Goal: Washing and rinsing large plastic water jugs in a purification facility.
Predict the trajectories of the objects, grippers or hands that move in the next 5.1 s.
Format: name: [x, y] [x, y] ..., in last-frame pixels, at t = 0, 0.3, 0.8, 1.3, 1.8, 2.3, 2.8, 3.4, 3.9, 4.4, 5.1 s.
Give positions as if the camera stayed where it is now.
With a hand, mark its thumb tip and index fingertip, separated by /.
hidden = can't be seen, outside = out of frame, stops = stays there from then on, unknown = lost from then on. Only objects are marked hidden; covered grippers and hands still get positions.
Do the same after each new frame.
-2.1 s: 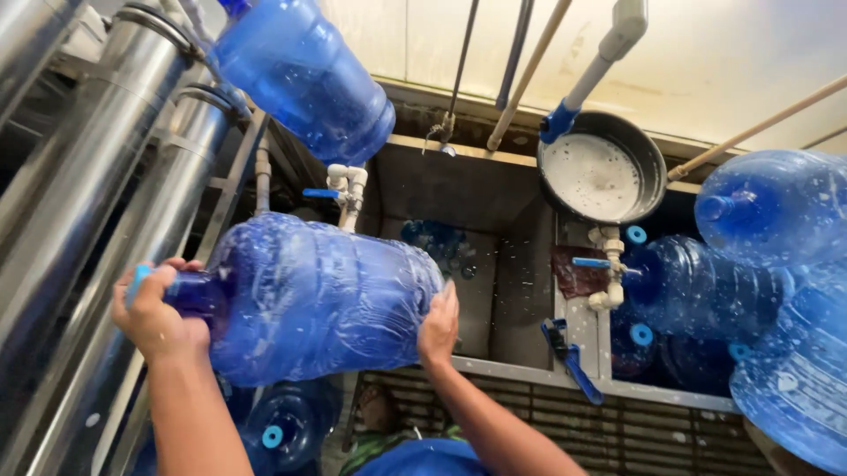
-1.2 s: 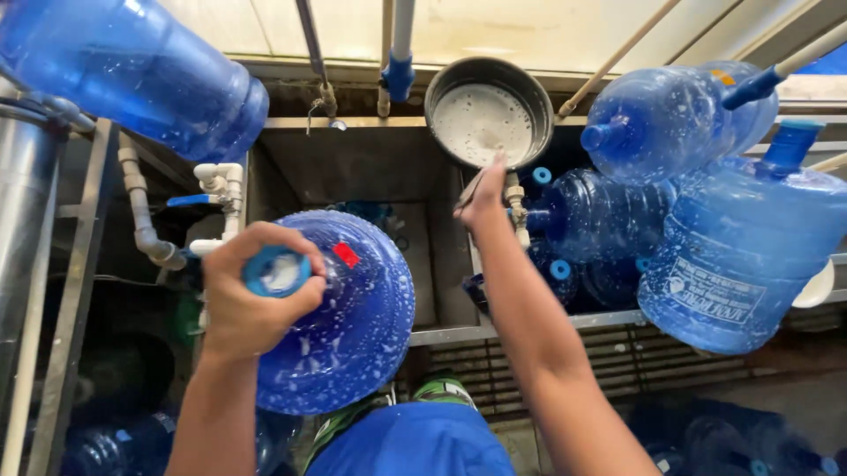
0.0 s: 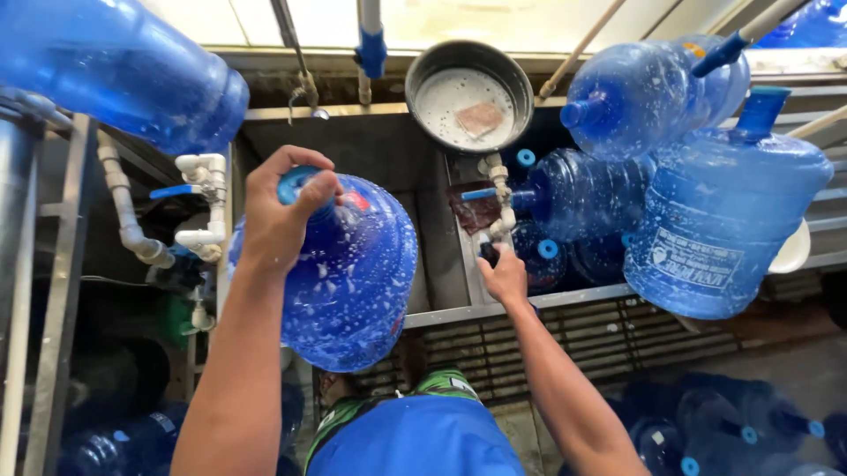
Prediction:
soapy blue water jug with red stickers: [333, 271] [331, 284] [321, 288] [303, 292] [302, 294] [301, 291] [314, 284] [289, 320] [294, 315] [297, 316] [352, 275]
light blue jug cap: [300, 185] [314, 181] [312, 174] [301, 172] [288, 168] [291, 170] [308, 185] [301, 241] [298, 229] [303, 223] [521, 289]
small black-handled cutter: [488, 254] [394, 221] [354, 215] [328, 222] [335, 203] [337, 179] [354, 194] hidden hidden hidden hidden
left hand: [336, 172]/[331, 164] [314, 162]/[330, 156] [306, 154]/[321, 148] [302, 152]/[319, 148] [324, 170]/[316, 149] [298, 212]/[303, 120] [292, 152]/[313, 148] [277, 247]/[307, 172] [336, 272]/[326, 197] [340, 261]/[318, 202] [388, 214]/[359, 172]
right hand: [479, 259]/[494, 249] [381, 221]/[380, 192] [353, 188]/[339, 209] [318, 223]/[337, 215] [320, 202]/[339, 188] [325, 177]/[334, 157] [354, 196]/[348, 192] [292, 226]/[368, 256] [286, 225]/[357, 264] [286, 220]/[336, 237] [507, 292]/[503, 300]

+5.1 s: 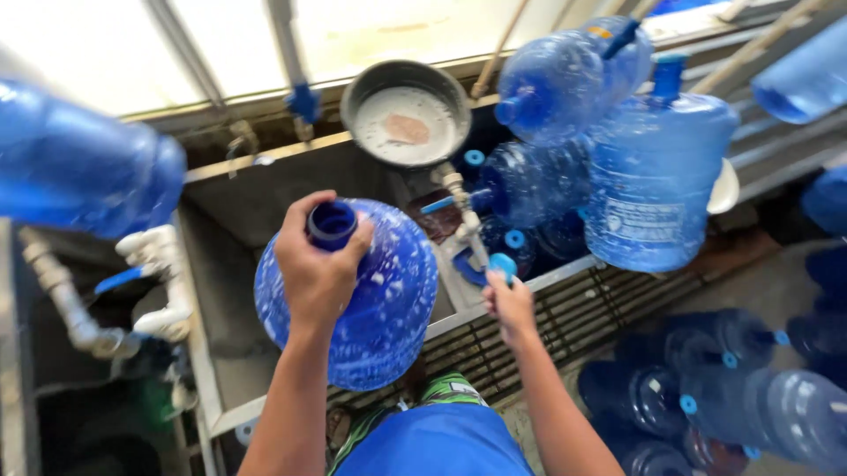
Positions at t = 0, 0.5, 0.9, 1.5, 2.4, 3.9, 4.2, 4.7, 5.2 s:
soapy blue water jug with red stickers: [351, 291] [423, 263] [432, 266] [380, 281] [290, 349] [303, 274] [332, 225] [306, 174] [223, 194]
light blue jug cap: [502, 268] [776, 173] hidden hidden hidden hidden hidden hidden hidden
blue pipe nozzle fitting: [302, 103] [302, 103] [302, 103] [302, 103] [292, 88] [440, 245] [451, 248] stops
left hand: [369, 226]/[331, 196] [432, 224]/[398, 203] [449, 234]/[420, 213] [360, 254]/[333, 243] [296, 318]/[264, 318] [281, 205]/[253, 194] [337, 175]/[327, 162] [286, 105]/[261, 111] [116, 203]/[81, 223]
right hand: [490, 274]/[488, 283] [768, 170]/[772, 193] [586, 214]/[584, 212] [444, 291]/[444, 278] [269, 101]/[259, 101] [434, 251]/[437, 235] [446, 253]/[457, 235] [386, 279]/[385, 278] [362, 231]/[354, 248]

